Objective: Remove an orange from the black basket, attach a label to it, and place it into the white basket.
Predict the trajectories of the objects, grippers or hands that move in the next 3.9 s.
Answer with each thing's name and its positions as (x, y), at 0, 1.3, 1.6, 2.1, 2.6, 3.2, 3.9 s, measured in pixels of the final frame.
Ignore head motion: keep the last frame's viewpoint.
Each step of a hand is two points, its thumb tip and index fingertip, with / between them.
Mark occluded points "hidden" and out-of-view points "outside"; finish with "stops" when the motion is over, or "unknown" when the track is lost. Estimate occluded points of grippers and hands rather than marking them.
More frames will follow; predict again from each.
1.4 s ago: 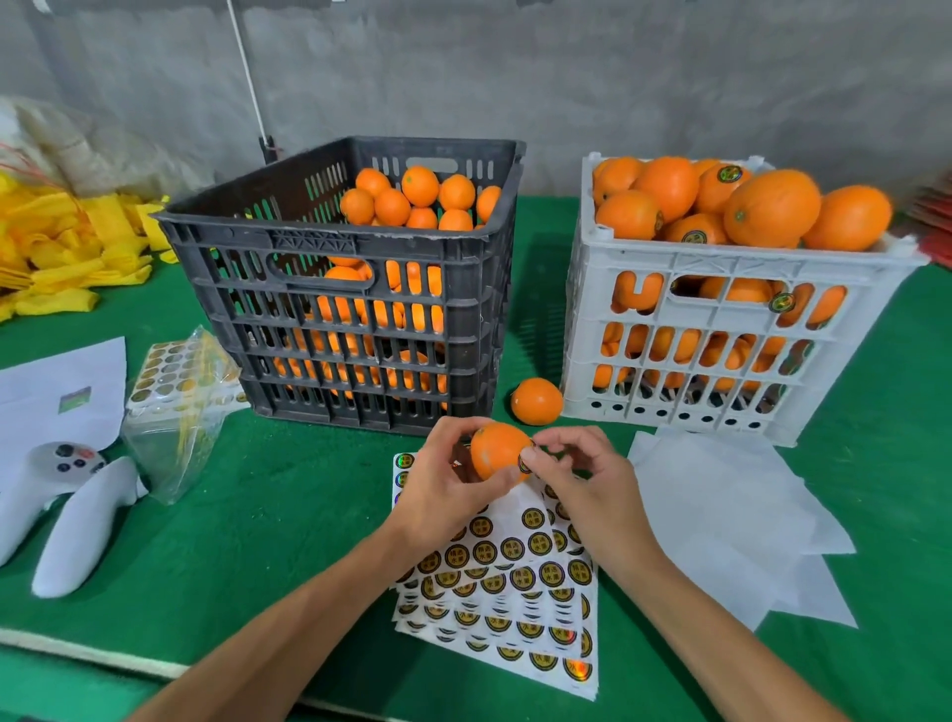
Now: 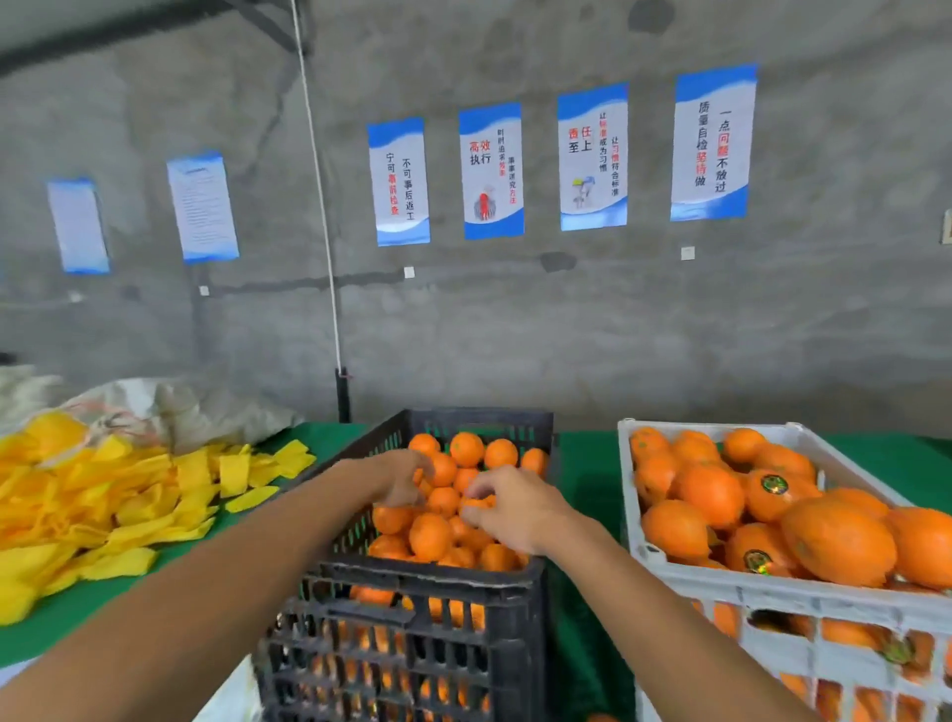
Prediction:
orange: hidden (532, 511) outside outside outside outside (647, 542)
left hand: (422, 503)/(427, 471) (568, 600)/(535, 480) outside outside outside outside (703, 630)/(659, 521)
right hand: (462, 512)/(468, 511) (564, 532)/(561, 491) outside outside outside outside (670, 667)/(714, 559)

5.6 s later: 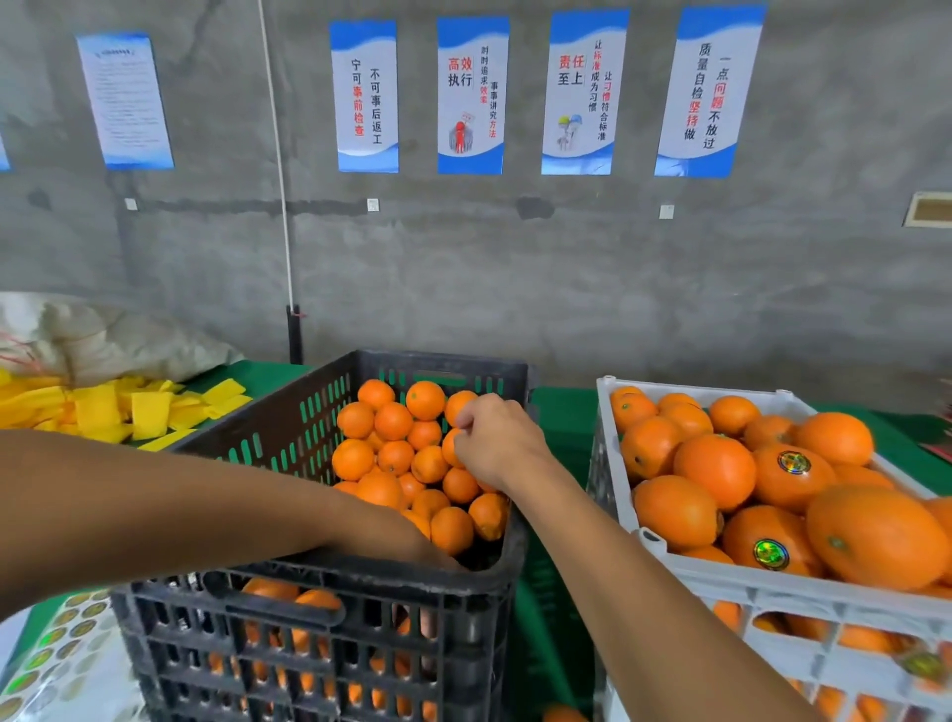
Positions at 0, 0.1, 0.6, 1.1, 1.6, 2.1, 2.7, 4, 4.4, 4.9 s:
small orange: hidden hidden (515, 412) outside outside outside outside (735, 412) stops
right hand: (474, 438)/(467, 448) (470, 432)/(466, 443) (517, 422)/(527, 377) outside outside outside outside (493, 412)/(498, 399) (408, 483)/(417, 476) (415, 482)/(426, 458)

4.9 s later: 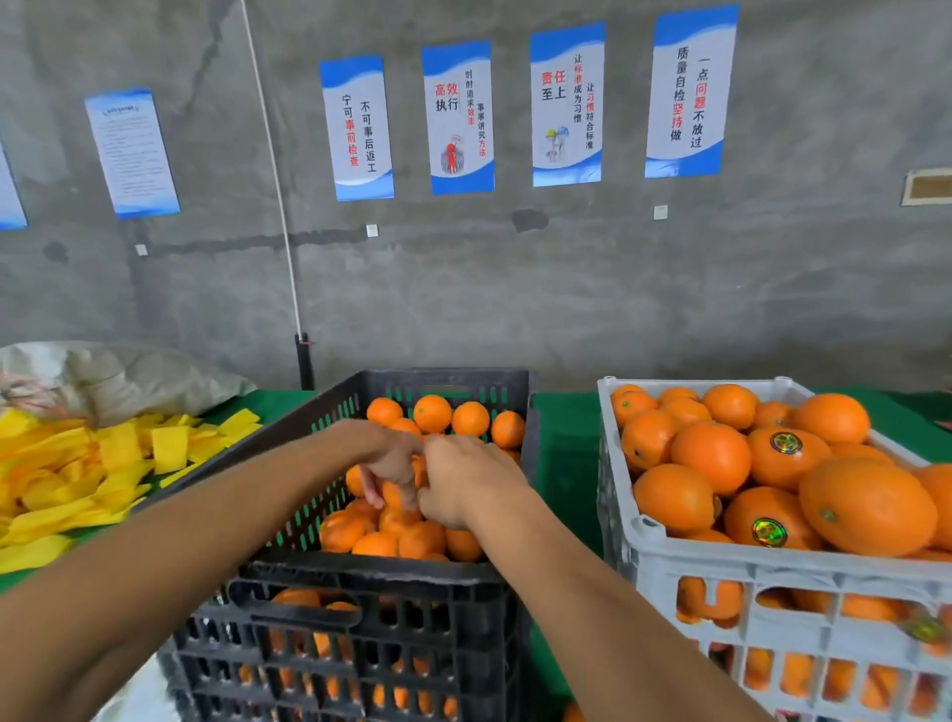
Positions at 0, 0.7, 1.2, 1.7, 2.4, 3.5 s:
orange: hidden outside outside outside outside (723, 384)
left hand: (404, 505)/(423, 488) outside/(592, 720) outside outside outside (723, 421)/(683, 339)
right hand: (423, 491)/(433, 467) outside/(590, 707) outside outside outside (761, 450)/(777, 367)

